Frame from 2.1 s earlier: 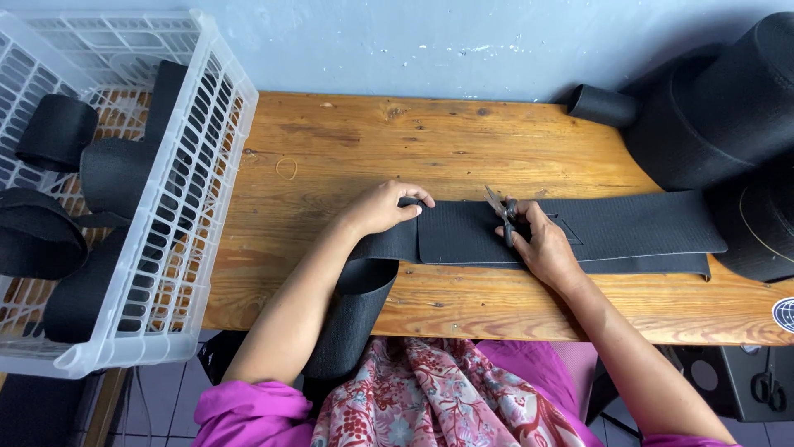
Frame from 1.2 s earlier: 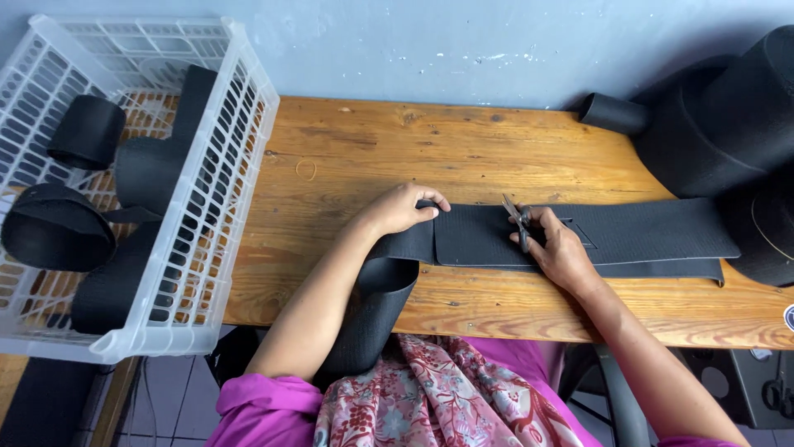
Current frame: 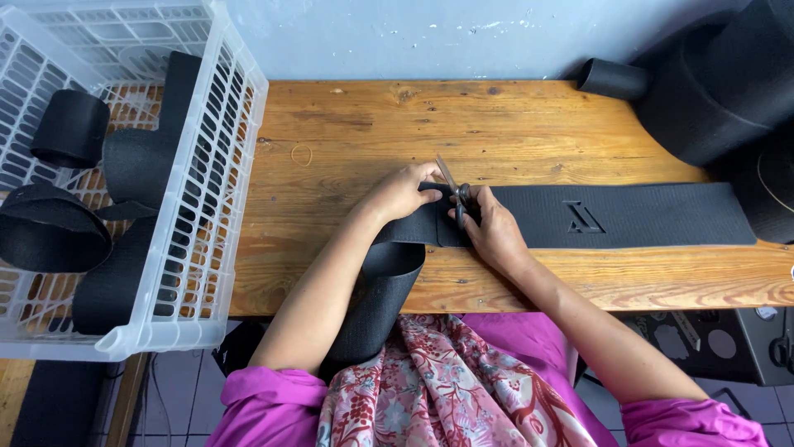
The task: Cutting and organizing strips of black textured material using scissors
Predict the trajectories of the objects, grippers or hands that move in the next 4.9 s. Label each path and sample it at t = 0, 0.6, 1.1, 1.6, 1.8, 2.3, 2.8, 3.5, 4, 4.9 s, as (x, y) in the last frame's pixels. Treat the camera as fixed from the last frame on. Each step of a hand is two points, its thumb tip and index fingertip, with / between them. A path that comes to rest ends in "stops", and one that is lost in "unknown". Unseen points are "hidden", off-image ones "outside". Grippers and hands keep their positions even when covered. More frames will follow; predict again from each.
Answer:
black-handled scissors: (457, 195) (453, 202) (451, 207) (459, 210) (457, 210) (457, 210) (457, 211) (458, 210) (454, 215) (493, 308)
left hand: (447, 196)/(452, 181) (442, 197)/(449, 186) (444, 202)/(447, 190) (444, 209)/(444, 194) (447, 209)/(446, 195) (434, 197)/(436, 195) (437, 201)/(438, 201) (444, 207)/(441, 202) (445, 206)/(447, 201) (447, 206)/(449, 201)
right hand: (452, 215)/(462, 198) (461, 221)/(464, 198) (461, 226)/(460, 202) (461, 227)/(466, 207) (464, 227)/(464, 206) (465, 227)/(464, 205) (464, 227)/(463, 203) (466, 226)/(466, 203) (462, 231)/(462, 204) (515, 314)/(494, 354)

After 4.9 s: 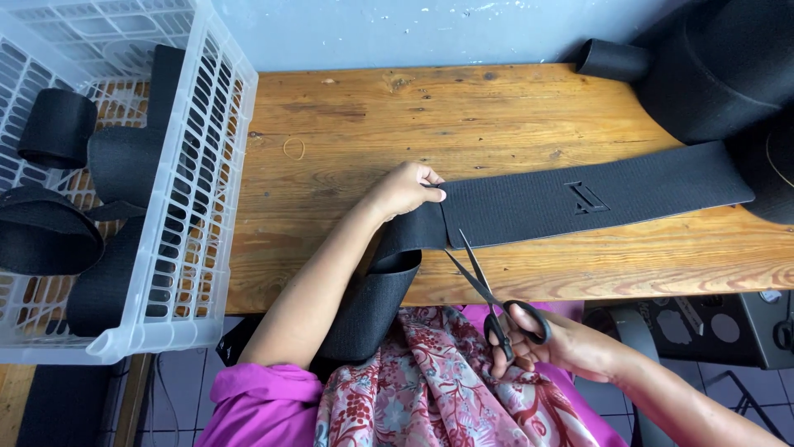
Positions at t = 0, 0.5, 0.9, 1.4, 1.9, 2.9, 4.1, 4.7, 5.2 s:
black-handled scissors: (491, 299) (484, 305) (468, 267) (462, 251) (460, 226) stops
black strip with logo: (595, 196) (599, 195) (600, 195) (597, 191) (595, 175) stops
long plain black strip: (418, 228) (423, 227) (423, 224) (424, 222) (422, 203) stops
left hand: (444, 197)/(446, 191) (448, 194)/(448, 189) (449, 193)/(450, 181) (449, 192)/(453, 181) (448, 171)/(453, 159) (447, 168)/(453, 159) (448, 163)/(451, 156) (447, 161)/(450, 159) (442, 166)/(449, 160)
right hand: (514, 305)/(493, 346) (498, 314)/(489, 365) (474, 272)/(451, 309) (468, 255)/(448, 289) (467, 227)/(448, 267) (465, 227)/(445, 264) (460, 235)/(449, 261) stops

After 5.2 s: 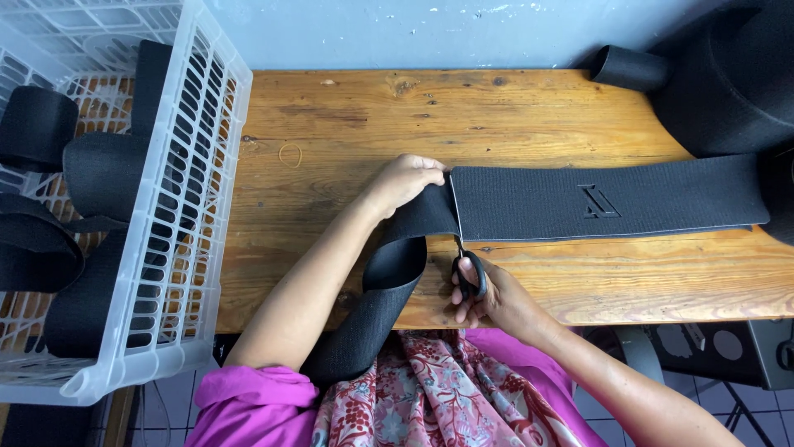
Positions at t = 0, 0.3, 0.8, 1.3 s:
left hand: (445, 181)/(452, 174) (446, 192)/(449, 172) (436, 188)/(429, 164) (436, 190)/(423, 164)

